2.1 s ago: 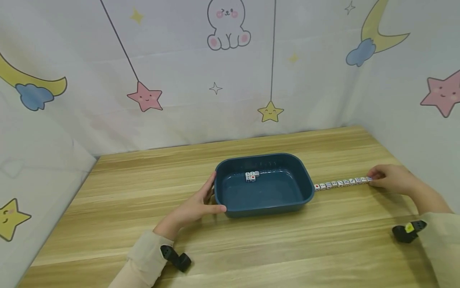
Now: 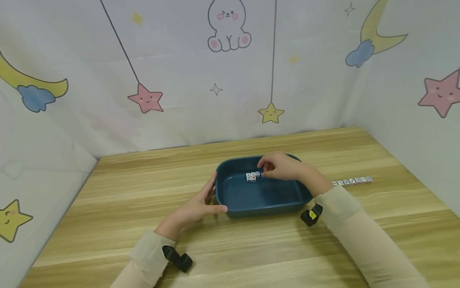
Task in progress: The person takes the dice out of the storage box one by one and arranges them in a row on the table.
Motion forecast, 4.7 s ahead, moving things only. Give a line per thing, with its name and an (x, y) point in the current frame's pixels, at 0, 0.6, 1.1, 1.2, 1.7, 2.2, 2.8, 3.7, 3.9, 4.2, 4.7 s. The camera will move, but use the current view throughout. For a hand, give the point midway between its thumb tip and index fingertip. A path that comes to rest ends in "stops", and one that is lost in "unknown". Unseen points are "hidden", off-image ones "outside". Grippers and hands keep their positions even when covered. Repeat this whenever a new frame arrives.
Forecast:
small white die: (257, 174) (257, 174) (258, 174) (258, 175) (261, 177) (274, 168) (312, 163) (368, 166) (373, 170) (377, 172) (377, 177)
right hand: (256, 171) (254, 175) (254, 175) (254, 176) (257, 177) (269, 168) (305, 166) (359, 167) (365, 170) (368, 173) (369, 177)

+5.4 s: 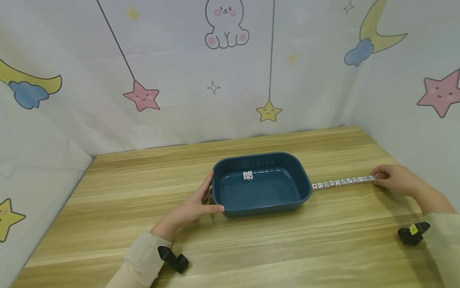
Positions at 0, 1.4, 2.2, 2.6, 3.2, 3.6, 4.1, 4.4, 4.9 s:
small white die with a red dot: (250, 177) (250, 177) (250, 177) (251, 177) (252, 177) (254, 178) (255, 181) (255, 182) (270, 171)
right hand: (366, 177) (269, 163) (246, 176) (246, 178) (247, 178) (248, 179) (251, 183) (251, 183) (264, 174)

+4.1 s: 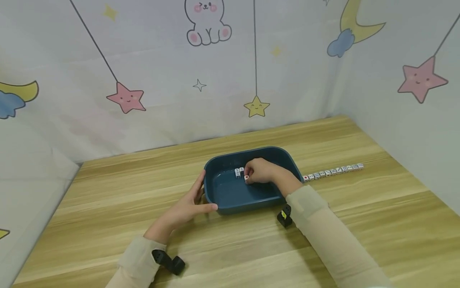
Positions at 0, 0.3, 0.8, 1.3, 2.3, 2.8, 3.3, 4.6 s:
small white die with a red dot: (247, 178) (246, 178) (259, 167) (314, 150) (372, 161) (369, 166) stops
right hand: (243, 180) (242, 180) (254, 169) (308, 154) (363, 163) (361, 166) (360, 168) (347, 146)

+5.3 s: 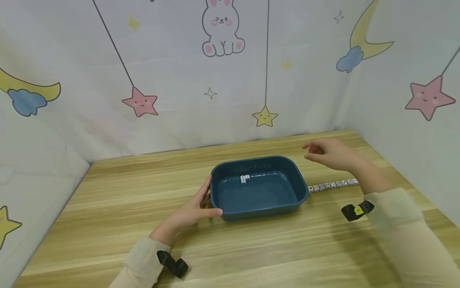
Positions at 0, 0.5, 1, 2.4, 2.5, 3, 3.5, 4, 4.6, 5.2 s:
small white die: (243, 181) (243, 181) (243, 181) (242, 181) (243, 181) (245, 184) (245, 187) (255, 179) (286, 164) (337, 165)
right hand: (298, 152) (266, 159) (244, 171) (239, 182) (239, 182) (241, 185) (244, 188) (252, 181) (282, 167) (331, 167)

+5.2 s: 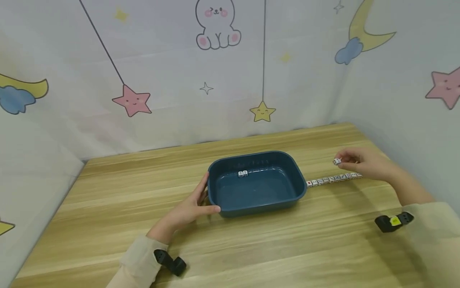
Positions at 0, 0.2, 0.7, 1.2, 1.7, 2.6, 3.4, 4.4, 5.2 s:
small white die: (337, 162) (355, 161) (377, 169) (379, 174) stops
right hand: (331, 163) (348, 164) (370, 170) (373, 173) (372, 175) (373, 165) (302, 147) (246, 171) (240, 177)

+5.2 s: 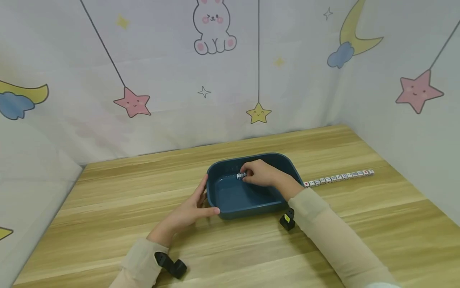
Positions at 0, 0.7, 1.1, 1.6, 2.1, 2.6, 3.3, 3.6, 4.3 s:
small white die: (244, 175) (244, 176) (247, 178) (248, 179) (253, 170) (273, 159) (316, 156) (341, 157) (374, 164)
right hand: (238, 176) (239, 176) (242, 178) (243, 179) (248, 172) (268, 161) (309, 159) (332, 159) (364, 165)

